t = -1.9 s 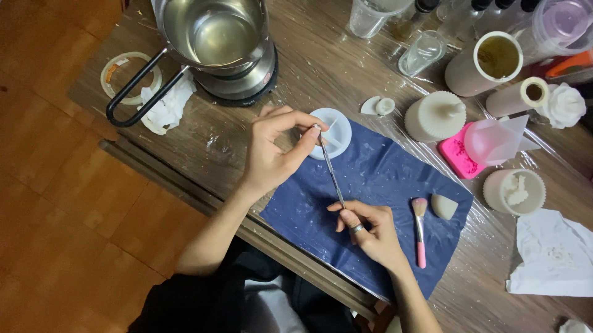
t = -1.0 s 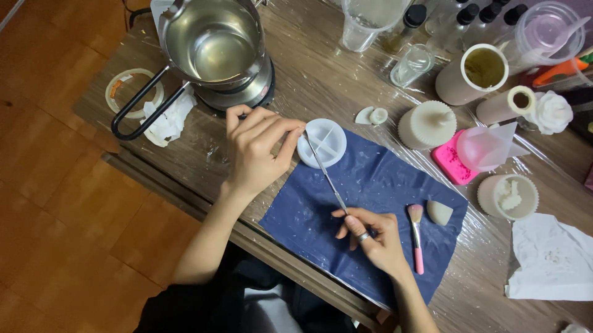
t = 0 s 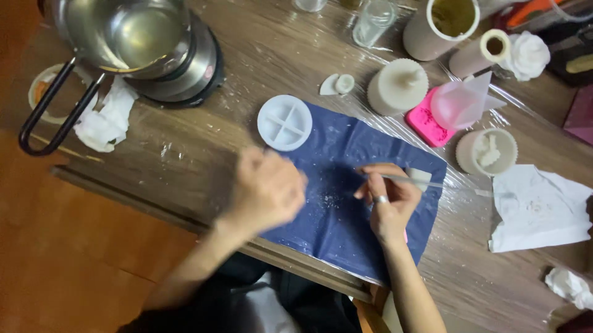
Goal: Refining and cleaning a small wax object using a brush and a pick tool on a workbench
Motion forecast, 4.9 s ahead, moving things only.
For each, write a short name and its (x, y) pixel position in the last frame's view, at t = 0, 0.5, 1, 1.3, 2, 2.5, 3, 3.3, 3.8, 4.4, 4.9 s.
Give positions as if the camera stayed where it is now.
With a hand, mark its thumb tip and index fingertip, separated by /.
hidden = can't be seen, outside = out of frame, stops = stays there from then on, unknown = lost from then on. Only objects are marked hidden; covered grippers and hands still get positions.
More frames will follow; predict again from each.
long metal pick tool: (424, 183) (417, 182) (422, 177) (432, 179) (435, 187) (429, 189) (420, 201) (416, 199) (412, 199) (409, 211) (408, 214)
steel melting pot with black handle: (125, 28) (125, 28) (125, 28) (125, 28) (132, 35) (209, 77) (155, 52) (120, 31) stops
left hand: (301, 175)/(296, 177) (225, 183)/(223, 203) (34, 173)/(11, 145) (47, 81)/(95, 104) (116, 120)/(118, 123) (174, 164)/(179, 151) (109, 128)/(130, 127) (67, 98)/(105, 101) (137, 139)/(151, 140) (184, 142)/(191, 128) (191, 143)/(193, 128)
right hand: (374, 172)/(368, 171) (373, 170)/(368, 172) (360, 184)/(352, 185) (368, 187)/(359, 190) (366, 193)/(357, 194) (353, 189)/(351, 193) (345, 194)/(343, 197) (345, 194)/(342, 197) (342, 195)/(339, 198) (340, 200)/(336, 203) (341, 202)/(337, 205)

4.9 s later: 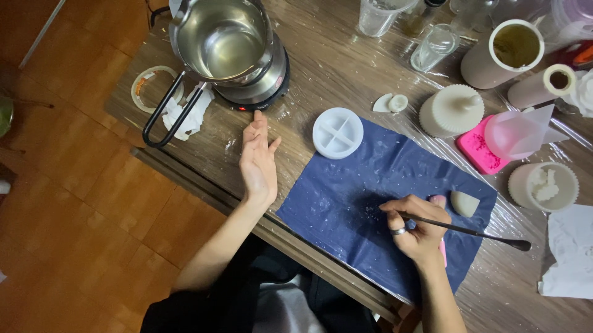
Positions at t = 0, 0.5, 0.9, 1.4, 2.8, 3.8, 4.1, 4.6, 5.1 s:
long metal pick tool: (456, 228) (455, 229) (449, 229) (451, 230) (451, 247) (403, 247) (402, 237) (400, 232) (398, 233)
steel melting pot with black handle: (221, 39) (221, 39) (221, 39) (221, 39) (227, 38) (300, 79) (312, 83) (317, 85) (319, 87)
left hand: (256, 138)/(260, 125) (237, 134)/(241, 120) (228, 131)/(239, 119) (232, 131)/(240, 123) (211, 114)/(226, 101) (262, 137)/(280, 135) (273, 138)/(287, 134) (278, 137)/(288, 131) (277, 138)/(286, 130)
right hand: (387, 209)/(382, 211) (387, 209)/(382, 212) (383, 210)/(379, 212) (385, 211)/(380, 213) (387, 207)/(380, 208) (377, 207)/(369, 198) (379, 191)/(371, 189) stops

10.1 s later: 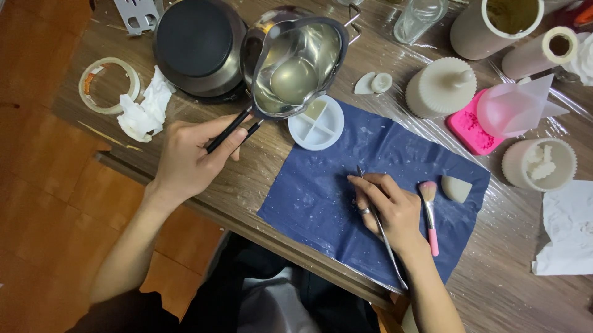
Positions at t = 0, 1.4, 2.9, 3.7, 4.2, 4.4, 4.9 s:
steel melting pot with black handle: (296, 65) (278, 92) (282, 92) (283, 94) (280, 95) (279, 94) (276, 91)
left hand: (241, 130)/(250, 120) (228, 154)/(238, 147) (228, 159)/(235, 145) (230, 162)/(236, 148) (229, 161)/(234, 146) stops
right hand: (359, 188)/(352, 184) (359, 189)/(352, 184) (360, 193)/(354, 185) (361, 194)/(354, 184) (361, 191)/(354, 183) (370, 195)/(355, 183) (372, 194)/(360, 178)

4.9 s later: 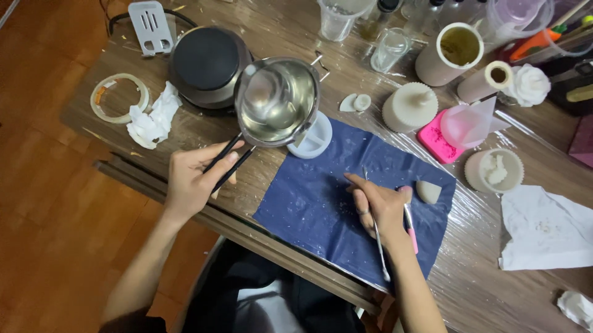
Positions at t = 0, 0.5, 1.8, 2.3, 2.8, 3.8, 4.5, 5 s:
long metal pick tool: (376, 228) (378, 226) (376, 228) (376, 228) (376, 227) hidden (424, 255) (443, 232)
steel melting pot with black handle: (277, 102) (273, 108) (272, 95) (259, 82) (204, 42) (190, 39) stops
left hand: (233, 156)/(240, 143) (233, 163)/(240, 150) (225, 143)/(234, 132) (217, 138)/(226, 126) (154, 107)/(174, 102) (89, 88)/(129, 104) (94, 112)/(174, 104) (171, 163)/(196, 176)
right hand: (359, 190)/(347, 178) (357, 191)/(349, 177) (352, 191)/(342, 183) (352, 192)/(342, 184) (356, 191)/(344, 184) (461, 250)/(468, 224) (414, 261)/(417, 246) (485, 222)/(483, 215)

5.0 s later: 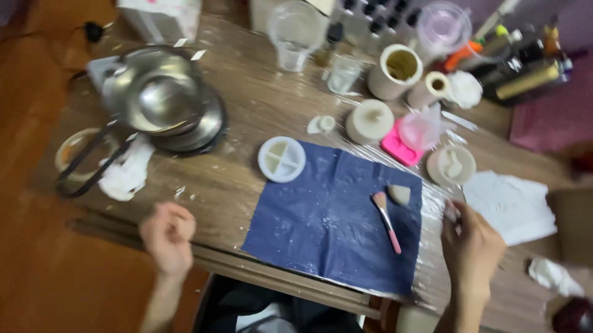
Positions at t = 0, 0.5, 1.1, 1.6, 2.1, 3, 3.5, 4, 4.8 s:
long metal pick tool: (418, 226) (429, 203) (418, 210) (418, 196) (413, 202) (415, 203) (420, 202) (402, 173) (385, 198)
round four-section silicone mold: (282, 159) (282, 159) (282, 159) (284, 161) (284, 162) (279, 121) stops
small wedge-shaped wax piece: (399, 194) (399, 194) (403, 196) (401, 183) (396, 188) (400, 191) (405, 189) (383, 172) (335, 160)
left hand: (156, 209)/(182, 216) (254, 199)/(260, 211) (315, 182)/(307, 131) (290, 190)/(301, 136) (290, 189)/(304, 143) (294, 148)/(299, 99) (314, 153)/(314, 98) (379, 185)/(385, 162) (333, 148)/(349, 150)
right hand: (449, 211)/(446, 206) (410, 203)/(418, 196) (393, 209)/(405, 192) (393, 189)/(405, 178) (388, 191)/(398, 184) (392, 193)/(402, 186) (399, 192)/(407, 185) (390, 180)/(392, 165) (372, 192)/(383, 191)

